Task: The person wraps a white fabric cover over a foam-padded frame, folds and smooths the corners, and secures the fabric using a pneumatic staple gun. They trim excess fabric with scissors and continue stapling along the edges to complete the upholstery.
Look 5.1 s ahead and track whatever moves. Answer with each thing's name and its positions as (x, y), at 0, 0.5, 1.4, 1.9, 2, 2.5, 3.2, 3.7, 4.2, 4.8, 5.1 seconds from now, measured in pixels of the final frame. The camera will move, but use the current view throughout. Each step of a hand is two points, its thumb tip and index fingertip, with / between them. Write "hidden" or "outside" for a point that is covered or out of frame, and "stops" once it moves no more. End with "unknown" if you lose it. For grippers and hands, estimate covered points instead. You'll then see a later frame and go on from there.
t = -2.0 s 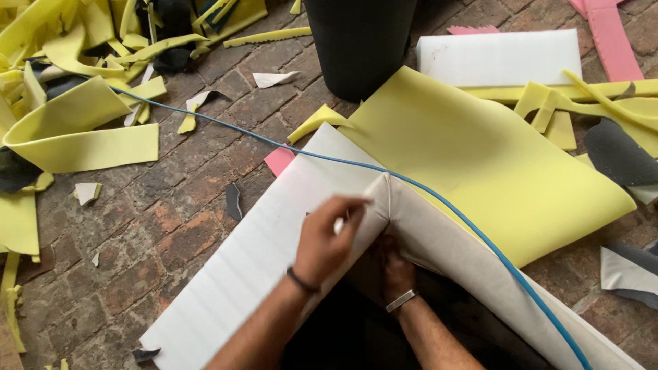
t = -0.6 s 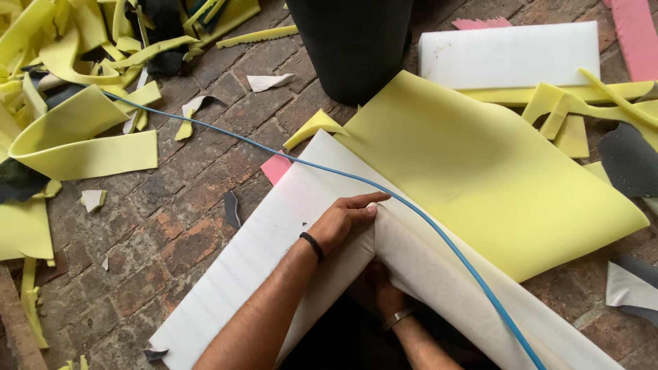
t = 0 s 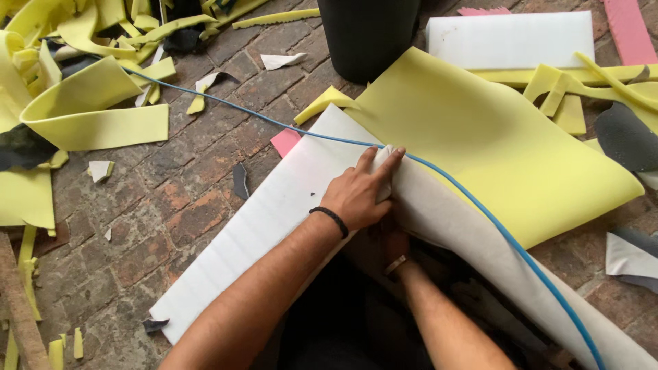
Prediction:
white fabric cover: (413, 195) (416, 192) (408, 171) (406, 177) (400, 177) (397, 170) (387, 172) (394, 174) (392, 176) (388, 164) (394, 174)
left hand: (385, 203)/(400, 146) (383, 196)/(412, 151) (394, 196)/(391, 187) (395, 185)/(391, 180) (399, 183)/(391, 176) (404, 190)/(400, 182) (394, 246)/(396, 232) (402, 145)/(407, 144) (393, 145)/(399, 141) (393, 133)/(403, 148) (400, 150)/(399, 141)
right hand: (375, 211)/(382, 195) (383, 192)/(391, 171) (392, 213)/(391, 196) (428, 203)/(437, 174) (401, 186)/(418, 140) (395, 199)/(411, 147) (404, 198)/(414, 152) (404, 200)/(416, 156) (407, 199)/(418, 157) (414, 192)/(419, 153) (408, 197)/(418, 158)

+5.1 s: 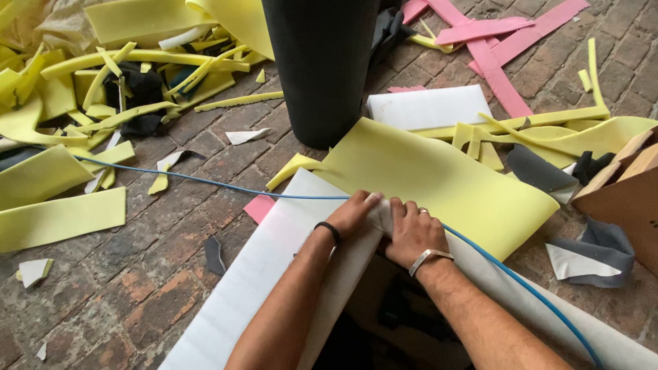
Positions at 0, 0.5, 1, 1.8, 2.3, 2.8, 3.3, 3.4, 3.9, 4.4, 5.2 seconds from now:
blue pneumatic staple gun: (403, 308) (403, 308) (403, 308) (401, 316) (391, 293) (396, 294) (395, 296) (392, 291) (426, 325) (444, 334) (430, 322)
white fabric cover: (378, 221) (385, 235) (407, 232) (401, 229) (402, 231) (403, 232) (404, 236) (405, 235) (378, 219) (381, 221) (373, 215)
light blue air hose: (339, 198) (339, 198) (339, 198) (440, 191) (436, 221) (434, 220) (426, 219) (429, 219) (448, 228) (457, 236) (445, 229)
left hand: (379, 200)/(374, 193) (384, 227)/(389, 203) (388, 218)/(393, 204) (382, 220)/(389, 202) (383, 221)/(389, 199) (384, 221)/(389, 198) (386, 223)/(392, 199) (383, 232)/(392, 197) (398, 269)/(406, 266) (411, 265)/(420, 257) (407, 248)/(403, 239)
right hand: (397, 239)/(398, 204) (383, 239)/(403, 194) (397, 284)/(409, 263) (395, 322)/(400, 327) (400, 288)/(394, 287) (403, 283)/(389, 272) (394, 276)/(390, 273) (398, 273)/(394, 274) (435, 317)/(428, 320) (453, 329)/(434, 318) (429, 316)/(418, 304)

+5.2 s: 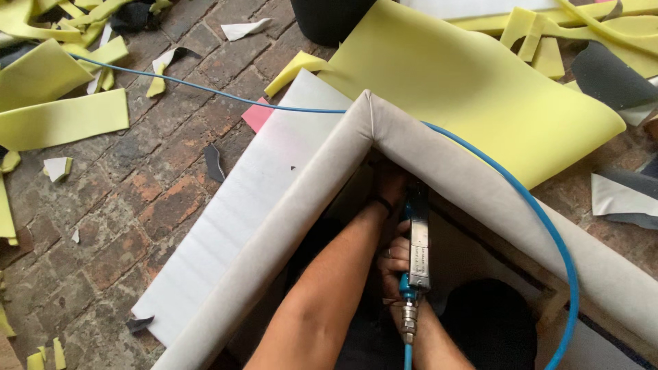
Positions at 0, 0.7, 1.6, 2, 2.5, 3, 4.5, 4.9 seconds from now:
blue pneumatic staple gun: (417, 242) (409, 241) (396, 216) (431, 264) (423, 254) (426, 248) (590, 260) (587, 256)
light blue air hose: (447, 134) (439, 133) (434, 129) (449, 139) (447, 141) (442, 137) outside (548, 345)
left hand: (416, 166)/(413, 156) (399, 169)/(398, 160) (383, 130)/(380, 121) (426, 192)/(431, 180) (424, 179)/(429, 172) (379, 193)/(384, 185) (405, 271)/(410, 260) (416, 286)/(418, 274)
right hand: (421, 237)/(410, 223) (424, 230)/(410, 220) (404, 206)/(400, 205) (446, 258)/(428, 246) (439, 242)/(422, 230) (439, 237)/(426, 237) (567, 279)/(608, 249) (564, 282)/(604, 249)

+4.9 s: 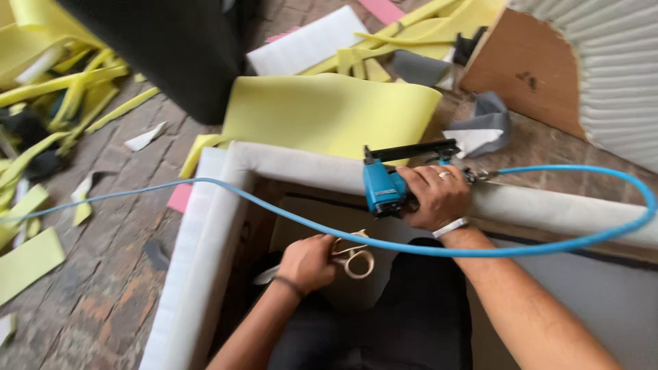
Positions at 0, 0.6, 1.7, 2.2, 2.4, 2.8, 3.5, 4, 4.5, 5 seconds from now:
blue pneumatic staple gun: (401, 180) (307, 163) (180, 232) (181, 241) (174, 249) (170, 258) outside outside outside outside
large brass-handled scissors: (329, 259) (181, 316) (184, 323) (182, 321) (184, 326) (191, 341) outside outside outside outside
light blue air hose: (411, 249) (315, 181) (77, 107) (75, 152) (87, 158) (93, 216) (226, 325) outside outside outside
left hand: (330, 261)/(330, 252) (197, 299)/(177, 298) (201, 305)/(180, 310) (199, 304)/(174, 312) (202, 304)/(177, 312) (202, 335)/(187, 337) outside outside outside outside
right hand: (404, 204)/(402, 170) (320, 174)/(298, 157) (198, 240)/(163, 237) (199, 243)/(162, 243) (191, 247)/(155, 248) (185, 253)/(157, 257) outside outside outside outside

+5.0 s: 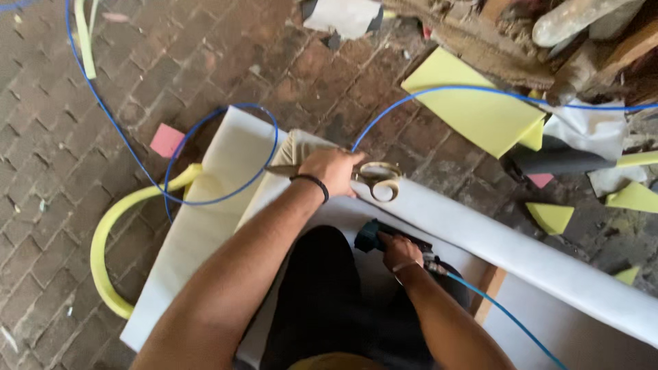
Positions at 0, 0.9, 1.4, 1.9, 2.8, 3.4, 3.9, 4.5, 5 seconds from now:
large brass-handled scissors: (341, 175) (325, 243) (371, 253) (370, 265) (365, 228) (369, 238) (377, 245) (371, 218) (380, 227)
white fabric cover: (411, 203) (411, 203) (325, 164) (312, 166) (317, 166) (304, 159) (296, 164) stops
light blue air hose: (509, 313) (489, 297) (489, 297) (489, 297) (489, 297) (489, 297) (489, 297) hidden hidden
left hand: (353, 199)/(360, 158) (332, 256)/(348, 250) (324, 190)/(317, 182) (348, 200)/(353, 186) (321, 193)/(330, 199) (339, 184)/(334, 154) (338, 183)/(336, 164) (410, 193)/(417, 174) (365, 161)/(368, 146)
right hand: (389, 254)/(379, 234) (340, 288)/(352, 280) (361, 292)/(373, 302) (363, 298)/(377, 310) (364, 266)/(388, 269) (368, 272)/(391, 278) (373, 278)/(394, 283) (384, 265)/(405, 266) (382, 257)/(397, 261)

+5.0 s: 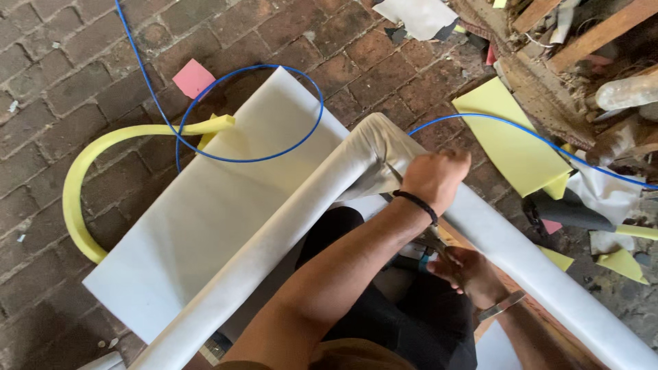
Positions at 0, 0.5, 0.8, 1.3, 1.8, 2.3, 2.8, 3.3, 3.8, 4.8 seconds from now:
large brass-handled scissors: (432, 236) (437, 237) (427, 227) (427, 228) (429, 230) (428, 228) (429, 232) (426, 225) (427, 228) (394, 252)
white fabric cover: (380, 152) (387, 150) (381, 149) (384, 151) (384, 150) (382, 148) (382, 148) (382, 148) (382, 150) (386, 137)
left hand: (452, 170)/(459, 155) (457, 177)/(466, 166) (384, 199)/(379, 170) (388, 192)/(390, 183) (388, 189)/(390, 179) (389, 189)/(391, 178) (391, 192)/(390, 179) (389, 189)/(390, 179) (390, 190)/(389, 182) (414, 164)/(425, 157)
right hand: (430, 267)/(441, 274) (432, 267)/(447, 277) (433, 269)/(446, 278) (426, 268)/(445, 276) (429, 273)/(447, 278) (432, 272)/(453, 278) (431, 274)/(455, 283) (428, 268)/(446, 272) (425, 267)/(447, 276) (383, 287)/(395, 293)

